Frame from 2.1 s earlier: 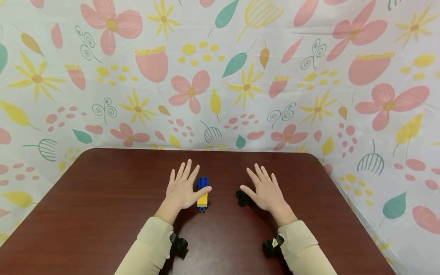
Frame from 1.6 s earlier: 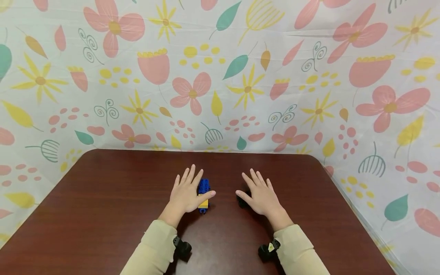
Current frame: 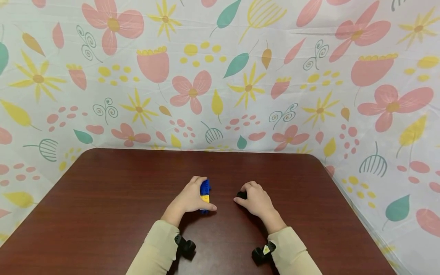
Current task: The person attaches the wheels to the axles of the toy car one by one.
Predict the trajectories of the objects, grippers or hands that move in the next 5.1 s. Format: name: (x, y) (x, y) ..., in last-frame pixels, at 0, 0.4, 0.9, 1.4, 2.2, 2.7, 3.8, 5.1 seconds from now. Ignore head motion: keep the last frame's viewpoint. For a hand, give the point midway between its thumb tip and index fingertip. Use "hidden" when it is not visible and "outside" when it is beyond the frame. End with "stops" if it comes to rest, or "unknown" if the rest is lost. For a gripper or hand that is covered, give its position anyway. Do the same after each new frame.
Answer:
blue and yellow toy car: (205, 196) (211, 194) (210, 191) (212, 191) (213, 190) (215, 191) (216, 190) (220, 189)
black toy wheel: (241, 195) (241, 194) (242, 188) (239, 185) (233, 185) (228, 189) (222, 192) (228, 196)
left hand: (219, 191) (222, 188) (218, 184) (219, 184) (220, 184) (222, 185) (224, 184) (229, 184)
right hand: (245, 196) (246, 194) (246, 187) (243, 183) (238, 186) (236, 189) (230, 190) (229, 184)

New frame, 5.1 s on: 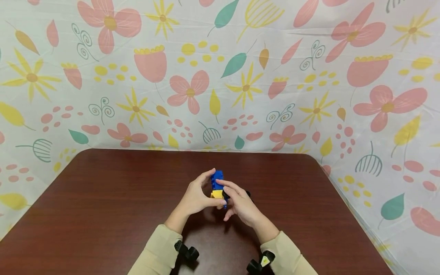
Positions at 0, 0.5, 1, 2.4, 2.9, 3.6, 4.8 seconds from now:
right hand: (227, 184) (227, 186) (226, 186) (228, 183) (228, 182) (231, 185) (237, 181)

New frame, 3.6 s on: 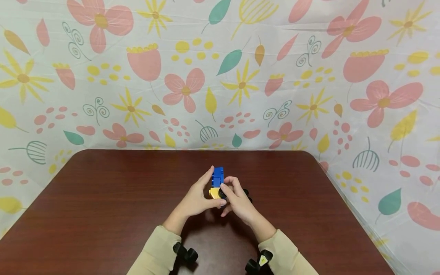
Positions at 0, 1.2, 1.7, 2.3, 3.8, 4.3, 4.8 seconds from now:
black toy wheel: hidden hidden (245, 195) (245, 195) (243, 185) (241, 180) (234, 180)
right hand: (228, 184) (234, 180) (243, 182) (249, 188) (247, 182) (245, 179) (241, 179)

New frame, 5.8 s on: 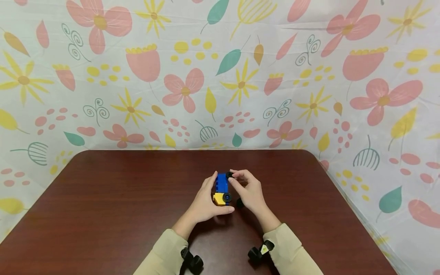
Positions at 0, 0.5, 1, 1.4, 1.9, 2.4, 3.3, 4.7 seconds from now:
left hand: (232, 188) (233, 189) (234, 191) (234, 191) (235, 192) (235, 193) (235, 192) (222, 182)
right hand: (238, 177) (235, 176) (236, 175) (233, 174) (233, 175) (233, 177) (235, 177) (226, 187)

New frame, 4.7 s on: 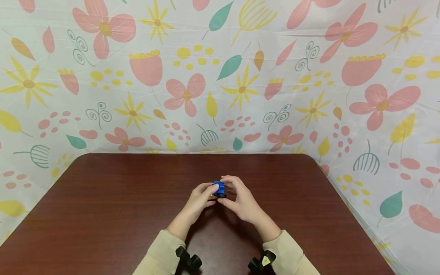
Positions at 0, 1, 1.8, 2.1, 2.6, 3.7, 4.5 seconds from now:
black toy wheel: (241, 207) (241, 207) (241, 207) (241, 207) (241, 205) (231, 183) (227, 181)
left hand: (223, 185) (218, 182) (221, 187) (222, 187) (224, 189) (227, 193) (228, 193)
right hand: (226, 190) (239, 189) (246, 206) (246, 208) (245, 206) (236, 182) (234, 180)

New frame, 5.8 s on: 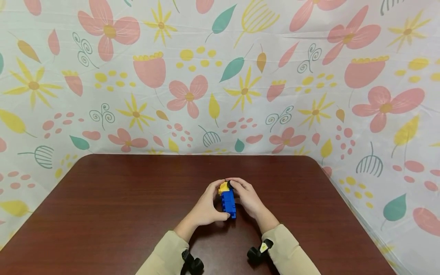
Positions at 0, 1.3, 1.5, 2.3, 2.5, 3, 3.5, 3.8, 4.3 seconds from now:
right hand: (235, 180) (238, 179) (239, 177) (246, 186) (249, 188) (254, 193) (256, 200) (257, 203) (255, 205)

